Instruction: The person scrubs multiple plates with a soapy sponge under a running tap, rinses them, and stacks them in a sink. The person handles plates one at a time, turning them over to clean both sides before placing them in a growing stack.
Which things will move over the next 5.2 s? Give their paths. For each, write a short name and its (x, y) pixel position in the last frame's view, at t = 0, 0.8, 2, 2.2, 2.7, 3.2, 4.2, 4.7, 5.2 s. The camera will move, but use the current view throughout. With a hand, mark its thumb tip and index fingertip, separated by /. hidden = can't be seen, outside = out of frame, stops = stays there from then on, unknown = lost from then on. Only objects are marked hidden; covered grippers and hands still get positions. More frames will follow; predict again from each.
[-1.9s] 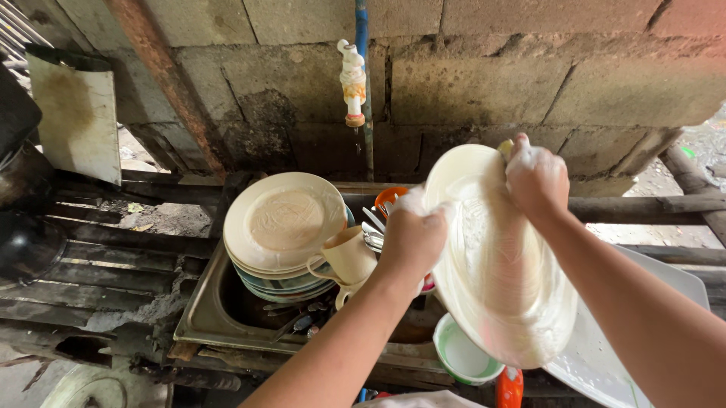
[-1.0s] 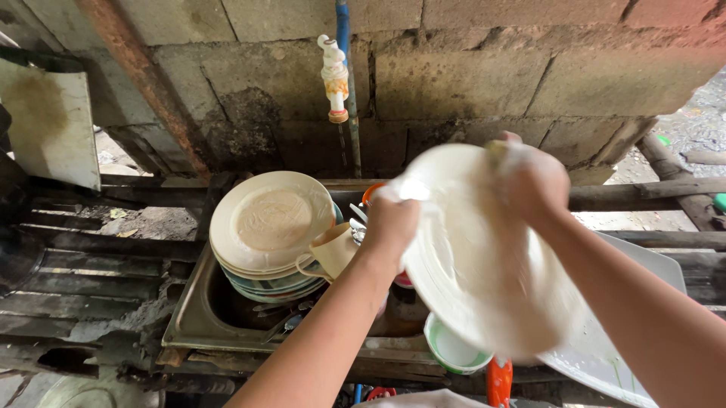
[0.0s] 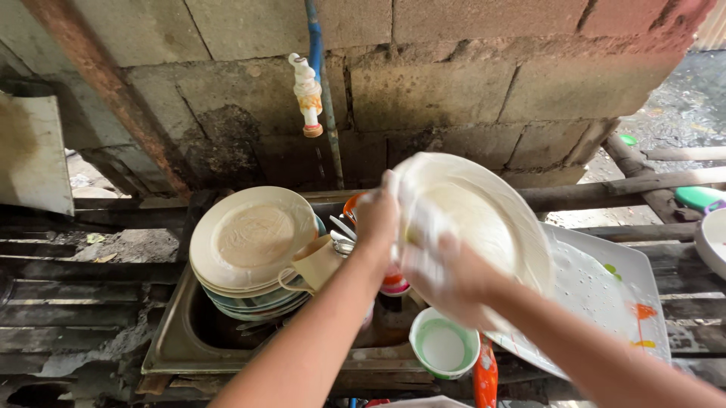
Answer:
cream round plate: (473, 236) (468, 193) (417, 212) (451, 243) (402, 202) (456, 199) (429, 257) (461, 266) (463, 276)
soapy yellow-green sponge: (419, 232) (564, 180) (468, 205) (447, 167) (458, 223) (559, 151) (453, 215) (368, 190) (403, 174)
left hand: (387, 174)/(400, 201) (372, 159)/(384, 179) (341, 176)/(365, 183) (380, 185)/(391, 187) (312, 187)/(325, 188) (366, 212)/(383, 214) (350, 224)/(356, 219) (370, 209)/(391, 217) (409, 212)/(414, 205)
right hand: (413, 276)/(412, 236) (586, 162)/(558, 160) (471, 211)/(459, 202) (455, 173)/(447, 175) (485, 244)/(480, 217) (603, 131)/(571, 148) (445, 228)/(452, 231) (383, 198)/(384, 193) (411, 163)/(421, 171)

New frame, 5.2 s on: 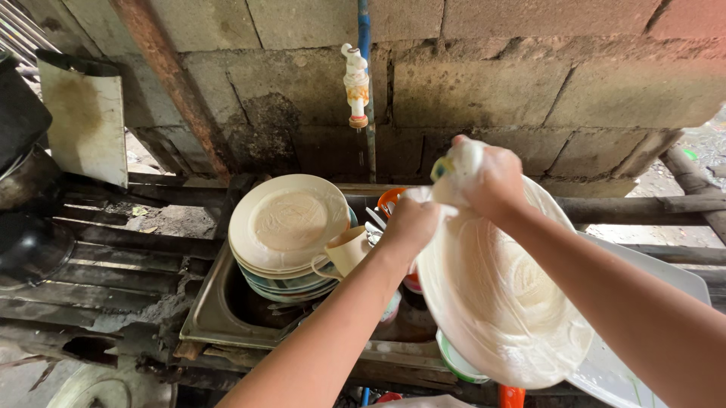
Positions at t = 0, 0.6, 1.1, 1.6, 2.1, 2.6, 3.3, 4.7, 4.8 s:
cream round plate: (505, 278) (491, 263) (493, 264) (481, 240) (413, 209) (419, 224) (416, 225) (291, 190) (274, 197)
soapy yellow-green sponge: (446, 170) (491, 158) (499, 161) (417, 205) (409, 253) (401, 239) (464, 203) (417, 230) (426, 254)
left hand: (453, 208)/(457, 201) (438, 200)/(442, 192) (435, 205)/(440, 193) (385, 190)/(411, 204) (335, 187)/(361, 199) (338, 184)/(364, 203) (347, 193)/(358, 199) (242, 210)/(246, 209) (230, 218)/(232, 218)
right hand: (456, 159)/(464, 168) (490, 151)/(499, 171) (500, 151)/(500, 164) (423, 224)/(417, 227) (426, 282)/(422, 261) (446, 259)/(441, 250) (472, 208)/(463, 203) (415, 239)/(406, 243) (423, 270)/(408, 250)

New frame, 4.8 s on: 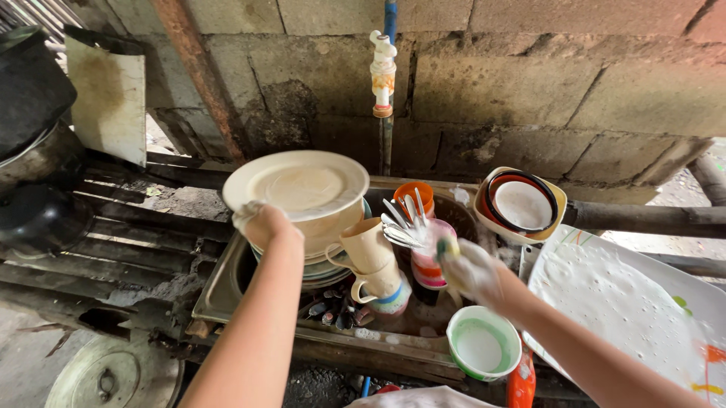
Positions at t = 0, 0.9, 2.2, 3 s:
cream round plate: (296, 186) (314, 205) stops
soapy yellow-green sponge: (447, 252) (470, 343) (389, 147) (390, 149)
green and white plastic tub: (483, 343) (482, 344) (400, 161) (398, 162)
white plastic tap handle: (380, 40) (380, 40) (395, 46) (396, 47)
left hand: (252, 205)/(253, 205) (323, 150)/(304, 145) (393, 52)/(399, 51) (419, 42)/(396, 56)
right hand: (443, 267)/(429, 246) (463, 375)/(457, 306) (371, 173)/(408, 137) (371, 170)/(406, 124)

